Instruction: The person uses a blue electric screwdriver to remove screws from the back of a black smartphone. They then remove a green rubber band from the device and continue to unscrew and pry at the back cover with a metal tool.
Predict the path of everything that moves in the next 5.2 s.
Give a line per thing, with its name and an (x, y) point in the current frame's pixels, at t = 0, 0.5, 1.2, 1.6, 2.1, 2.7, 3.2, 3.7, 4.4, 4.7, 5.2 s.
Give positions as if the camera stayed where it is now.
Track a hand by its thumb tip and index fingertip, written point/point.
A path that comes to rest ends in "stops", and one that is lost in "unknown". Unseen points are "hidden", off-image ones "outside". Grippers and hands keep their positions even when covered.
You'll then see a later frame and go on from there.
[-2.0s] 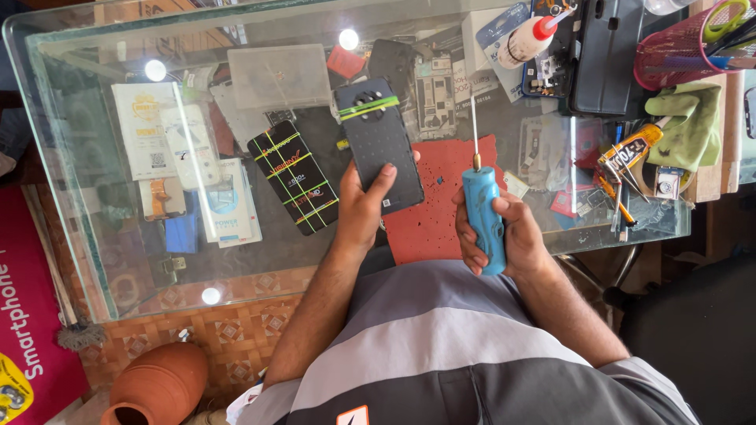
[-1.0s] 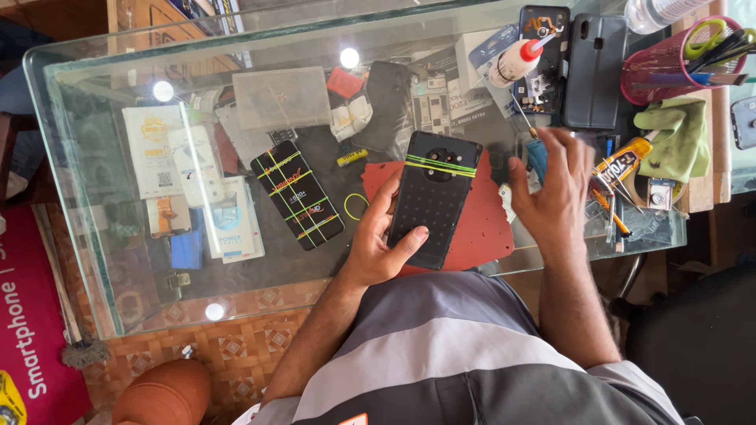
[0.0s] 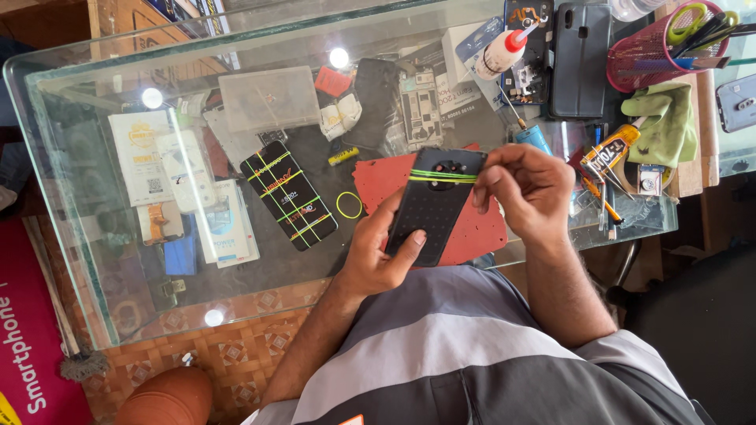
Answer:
black smartphone with round camera: (433, 205) (429, 210) (425, 215) (415, 223) (414, 217) (406, 218) (412, 222) (396, 227) (402, 230) (402, 230) (403, 221)
green rubber band: (443, 175) (430, 185) (426, 201) (416, 193) (407, 185) (406, 189) (423, 208) (443, 172) (418, 178) (419, 176) (421, 173)
green rubber band: (442, 179) (429, 190) (425, 206) (416, 197) (407, 190) (405, 194) (414, 210) (401, 196) (402, 198) (401, 197) (400, 191)
left hand: (422, 234)/(419, 188) (425, 215)/(421, 182) (420, 221)/(418, 188) (413, 216)/(416, 189) (414, 205)/(417, 185) (411, 201)/(413, 173) (405, 219)/(410, 211) (393, 203)/(398, 195) (403, 205)/(405, 181) (405, 203)/(399, 175) (405, 210)/(401, 170)
right hand: (492, 168)/(486, 166) (469, 172)/(474, 175) (455, 179)/(460, 180) (463, 184)/(457, 185) (425, 191)/(427, 177) (416, 195)/(424, 190) (451, 174)/(454, 167) (434, 195)/(437, 187) (412, 205)/(417, 196) stops

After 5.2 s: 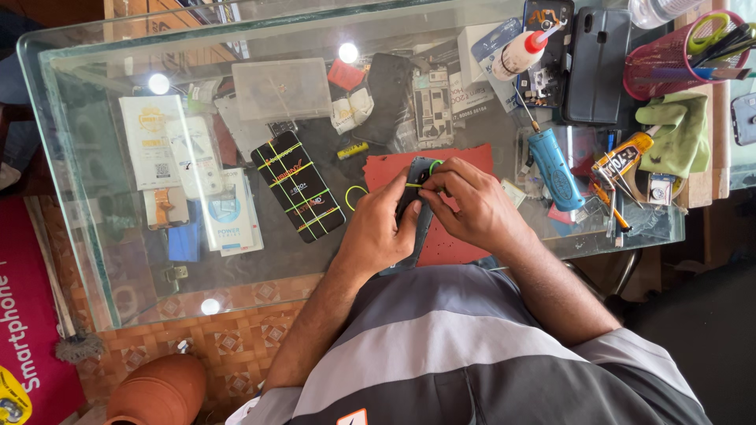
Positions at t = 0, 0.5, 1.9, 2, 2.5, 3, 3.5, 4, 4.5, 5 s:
black smartphone with round camera: (416, 216) (423, 205) (487, 150) (476, 158) (437, 183) (407, 216) (413, 216) (419, 225) stops
green rubber band: (437, 168) hidden hidden hidden (466, 145) stops
green rubber band: (415, 185) (427, 185) hidden hidden (484, 134) stops
left hand: (418, 205)/(416, 164) (414, 209)/(415, 190) (418, 215)/(410, 203) (416, 210)/(407, 198) (369, 172)/(365, 153) (414, 181)/(408, 173) (426, 198)/(427, 184) (424, 196)/(421, 185) (428, 199)/(423, 187) (419, 196)/(416, 184)
right hand: (425, 198)/(432, 186) (439, 182)/(447, 175) (488, 172)/(481, 160) (478, 176)/(467, 170) (507, 306)/(492, 309) (423, 174)/(423, 170) (438, 187)/(438, 185) (448, 190)/(437, 188) (439, 193)/(433, 188) (445, 195)/(434, 190)

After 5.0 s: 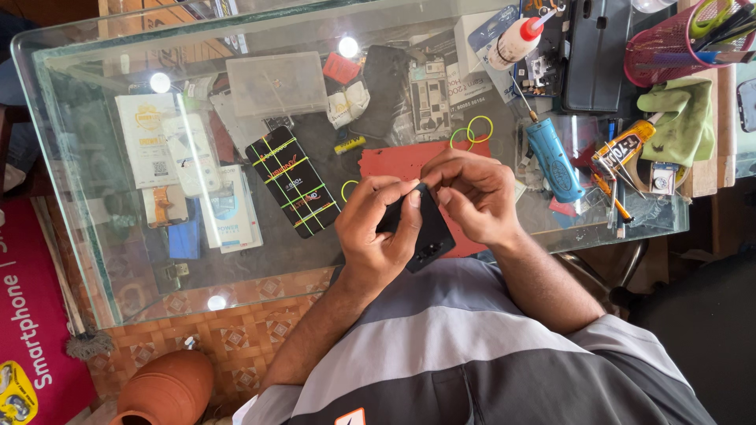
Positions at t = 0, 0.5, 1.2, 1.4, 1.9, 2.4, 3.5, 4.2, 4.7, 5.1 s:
black smartphone with round camera: (419, 224) (417, 223) (413, 218) (410, 217) (417, 221) (411, 214) (408, 192) (417, 158) (432, 159) (427, 158)
blue electric screwdriver: (552, 155) (552, 155) (552, 155) (552, 155) (552, 155) (552, 155) (546, 147) (453, 225) (427, 228) (427, 229)
left hand: (415, 193)/(411, 182) (424, 201)/(424, 187) (420, 193)/(419, 181) (420, 191)/(417, 180) (416, 186)/(412, 177) (402, 179)/(397, 173) (370, 181)/(362, 163) (371, 177)/(381, 144) (387, 182)/(396, 157) (386, 181)/(393, 152)
right hand: (442, 192)/(431, 186) (439, 188)/(439, 183) (435, 183)/(443, 180) (433, 181)/(443, 182) (433, 176)/(443, 179) (446, 178)/(447, 185) (533, 155)/(565, 123) (446, 235)/(454, 196) (421, 243)/(431, 203) (421, 243)/(431, 207)

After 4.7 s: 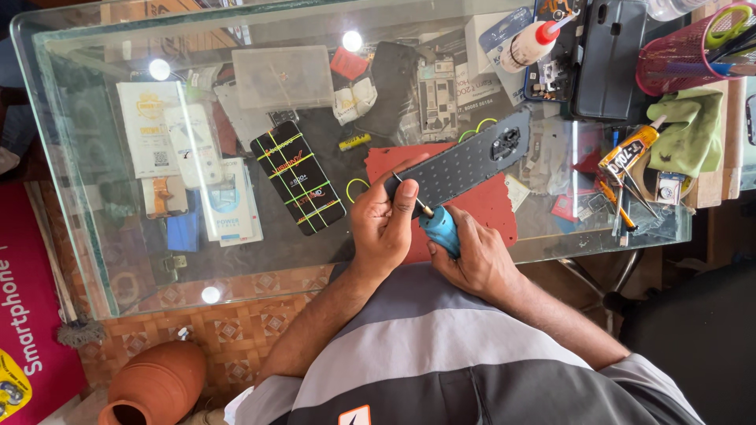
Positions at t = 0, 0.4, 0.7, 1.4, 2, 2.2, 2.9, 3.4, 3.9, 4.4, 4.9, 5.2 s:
black smartphone with round camera: (458, 164) (454, 163) (452, 163) (447, 146) (417, 156) (419, 163) (436, 177) stops
blue electric screwdriver: (444, 233) (445, 234) (443, 234) (443, 236) (467, 219) (468, 218) (470, 219) (468, 217) (451, 229) (447, 230) (448, 229) (444, 235)
left hand: (412, 185)/(421, 160) (411, 184)/(419, 155) (411, 181)/(416, 156) (408, 180)/(407, 150) (367, 165)/(382, 152) (388, 170)/(393, 152) (410, 182)/(411, 167) (414, 185)/(407, 160) (432, 183)/(435, 177) (427, 182)/(424, 189) (428, 182)/(436, 179) (398, 166)/(406, 164)
right hand: (435, 246)/(448, 207) (435, 247)/(448, 212) (434, 249)/(448, 211) (432, 248)/(444, 208) (479, 203)/(440, 207) (480, 204)/(441, 208) (485, 204)/(445, 207) (478, 203)/(444, 202) (455, 223)/(438, 222) (451, 227)/(437, 226) (453, 225)/(436, 221) (443, 238)/(433, 228)

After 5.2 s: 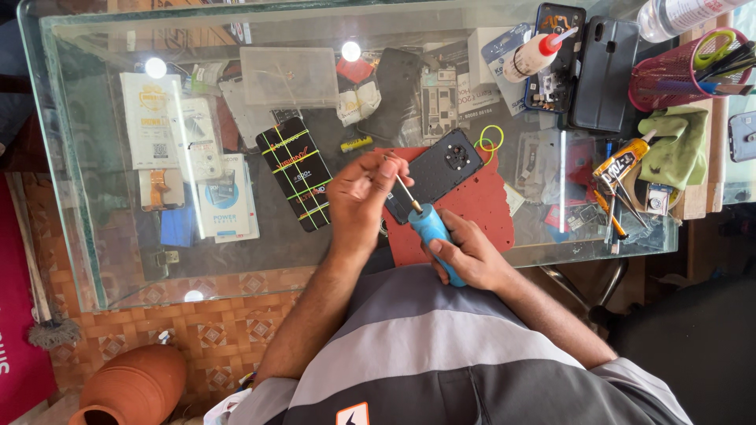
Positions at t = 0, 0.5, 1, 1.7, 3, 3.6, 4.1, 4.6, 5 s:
black smartphone with round camera: (432, 176) (432, 176) (432, 176) (432, 176) (432, 176) (432, 176) (432, 176) (399, 139) (387, 160)
blue electric screwdriver: (435, 238) (435, 237) (451, 244) (451, 242) (463, 291) (462, 268) (442, 265) (443, 225) (455, 217)
left hand: (392, 168)/(400, 166) (386, 172)/(388, 171) (379, 204)/(376, 199) (380, 195)/(382, 187) (418, 195)/(420, 195) (422, 172)/(427, 170) (372, 167)/(375, 167) (386, 179)/(358, 133) (381, 185)/(359, 156)
right hand: (433, 241)/(422, 231) (432, 249)/(431, 236) (449, 259)/(443, 231) (446, 258)/(449, 237) (459, 293)/(448, 289) (458, 270)/(442, 265) (439, 267)/(427, 266) (436, 234)/(442, 225) (447, 220)/(453, 211)

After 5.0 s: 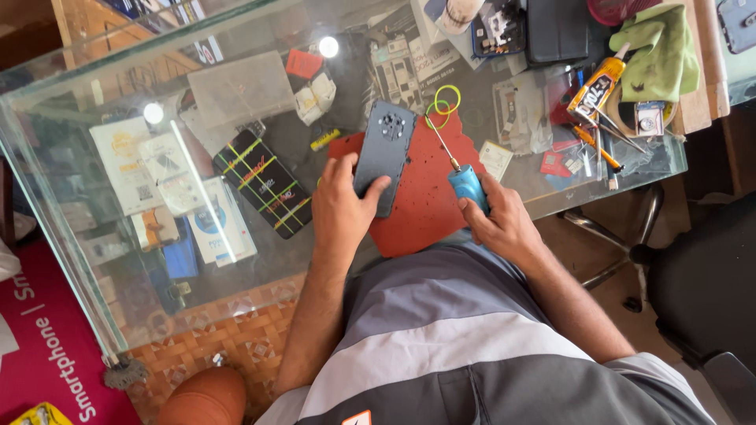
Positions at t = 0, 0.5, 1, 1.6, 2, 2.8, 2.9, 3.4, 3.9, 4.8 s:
black smartphone with round camera: (383, 157) (398, 175) stops
blue electric screwdriver: (470, 194) (462, 198) (455, 223) (460, 241) (458, 236) (468, 239) (465, 240) (452, 232) (447, 232) (505, 168)
left hand: (387, 179)/(357, 156) (381, 172)/(369, 155) (369, 188)/(364, 185) (374, 198)/(373, 199) (376, 189)/(369, 192) (333, 180)/(341, 183) (369, 196)/(365, 185) (361, 198)/(358, 196) (354, 188)/(354, 191) (392, 184)/(363, 156)
right hand: (462, 199)/(466, 187) (457, 211)/(458, 201) (454, 241)/(445, 201) (461, 249)/(442, 240) (459, 249)/(448, 235) (471, 246)/(449, 243) (467, 247)/(447, 241) (454, 248)/(454, 239) (448, 248)/(449, 237) (495, 177)/(508, 164)

